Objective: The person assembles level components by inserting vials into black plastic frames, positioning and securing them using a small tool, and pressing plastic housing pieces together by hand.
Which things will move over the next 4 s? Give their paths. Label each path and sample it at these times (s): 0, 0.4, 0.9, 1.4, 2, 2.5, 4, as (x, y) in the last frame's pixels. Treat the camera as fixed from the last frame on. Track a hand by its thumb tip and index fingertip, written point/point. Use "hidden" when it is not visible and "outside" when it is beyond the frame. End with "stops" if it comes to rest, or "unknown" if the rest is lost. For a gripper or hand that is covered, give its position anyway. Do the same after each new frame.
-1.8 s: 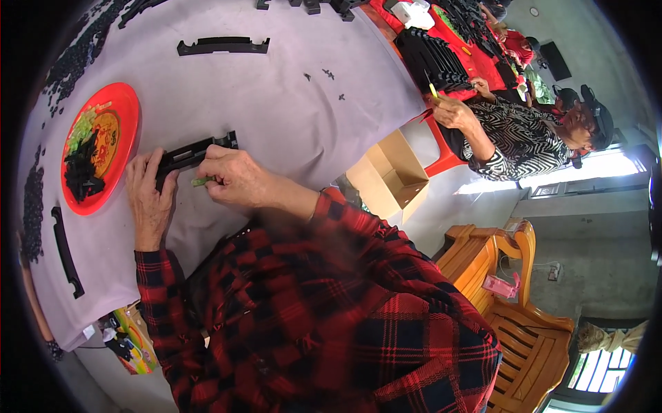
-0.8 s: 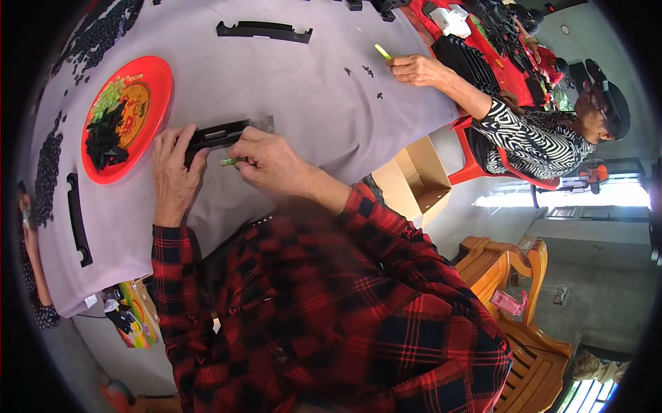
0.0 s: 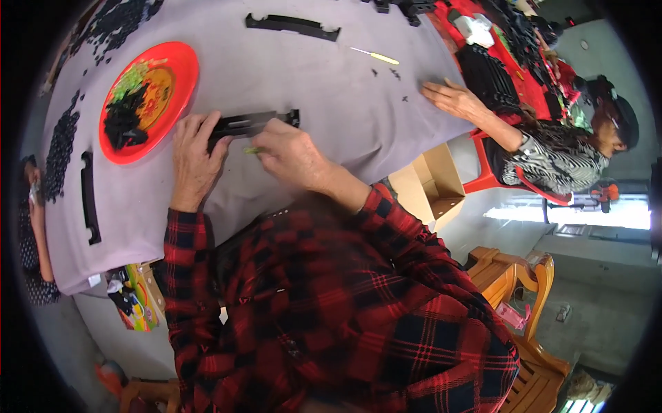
black plastic level frame: (247, 123) (238, 129) (231, 125) (161, 161) stops
left hand: (227, 137)/(218, 111) (235, 134)/(227, 109) (229, 125)/(220, 104) (329, 74)/(329, 35) outside outside outside
right hand: (265, 152)/(258, 145) (276, 151)/(271, 142) (311, 94)/(316, 101) (337, 46)/(332, 50) outside outside outside

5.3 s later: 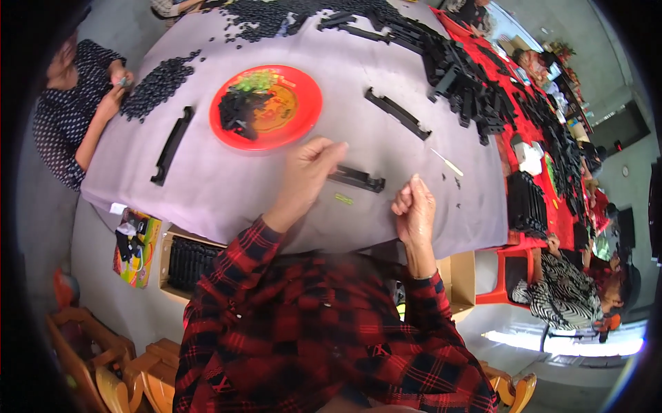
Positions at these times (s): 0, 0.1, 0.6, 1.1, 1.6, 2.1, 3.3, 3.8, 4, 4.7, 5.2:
black plastic level frame: (346, 174) (346, 174) (341, 174) (343, 186) (354, 192) (345, 191) (331, 181) (330, 187) (329, 183) (353, 182) (356, 181)
green level vial: (343, 199) (343, 199) (343, 199) (343, 199) (343, 199) (343, 199) (352, 201) (352, 207) (353, 208) (343, 209) (394, 184)
left hand: (341, 146)/(340, 163) (345, 149)/(343, 164) (339, 175)/(339, 149) (329, 192)/(335, 176) (319, 195)/(326, 175) (319, 189)/(322, 168) (328, 188)/(327, 169) (327, 190)/(327, 172) (324, 189)/(323, 172) (308, 184)/(308, 163) (312, 181)/(311, 162)
right hand: (415, 173)/(407, 193) (416, 177)/(410, 196) (420, 181)/(416, 197) (423, 181)/(422, 195) (464, 180)/(460, 183) (399, 184)/(397, 186) (365, 205)/(358, 197) (365, 210)/(361, 203) (360, 211)/(358, 203) (343, 210)/(347, 203) (389, 191)/(392, 185)

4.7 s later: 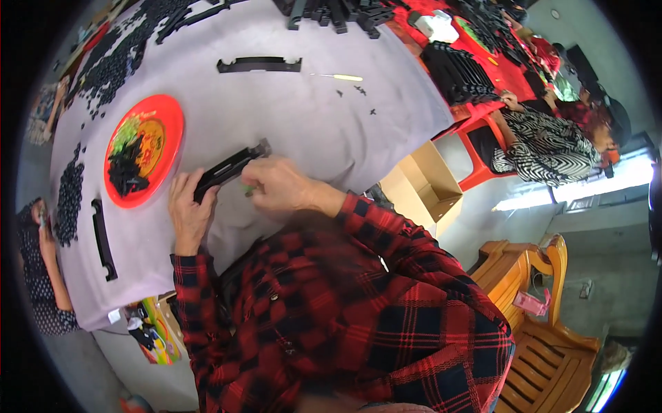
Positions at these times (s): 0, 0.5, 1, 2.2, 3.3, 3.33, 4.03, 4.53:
black plastic level frame: (228, 168) (230, 164) (228, 166) (230, 164) (249, 177) (249, 178) (241, 181) (245, 182)
green level vial: (250, 191) (279, 136) (325, 85) (260, 183) (249, 169) (246, 173) (233, 182) (234, 184)
left hand: (212, 188)/(200, 171) (215, 184)/(202, 168) (213, 187)/(201, 171) (215, 186)/(202, 169) (236, 195)/(228, 176) stops
right hand: (256, 190)/(254, 181) (284, 144)/(283, 136) (328, 92)/(332, 90) (268, 185)/(265, 179) (266, 166)/(262, 157) (264, 167)/(259, 160) (252, 173)/(246, 168) (252, 175)/(249, 173)

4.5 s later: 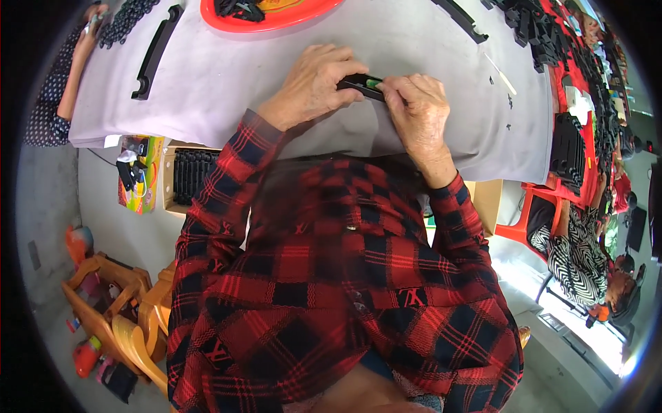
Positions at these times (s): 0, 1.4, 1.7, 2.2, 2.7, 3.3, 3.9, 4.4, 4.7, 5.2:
black plastic level frame: (372, 89) (375, 90) (363, 90) (373, 96) (399, 74) (392, 82) (383, 79) (380, 77) (376, 75) (387, 69)
green level vial: (373, 84) hidden hidden hidden (383, 68) (384, 77) (378, 73) (377, 70) (376, 68) (375, 65)
left hand: (357, 94)/(362, 70) (359, 86)/(365, 76) (358, 87)/(360, 78) (362, 95)/(370, 83) (370, 81)/(383, 72) (373, 82)/(385, 68) (376, 82)/(383, 72) (363, 77)/(372, 72) (356, 75)/(375, 66) (358, 65)/(370, 47)
right hand: (386, 88)/(386, 85) (370, 93)/(376, 76) (368, 104)/(371, 79) (378, 108)/(379, 85) (406, 91)/(421, 70) (389, 98)/(400, 74) (378, 100)/(388, 73) (370, 103)/(372, 79) (368, 101)/(369, 76) (426, 80)/(432, 65)

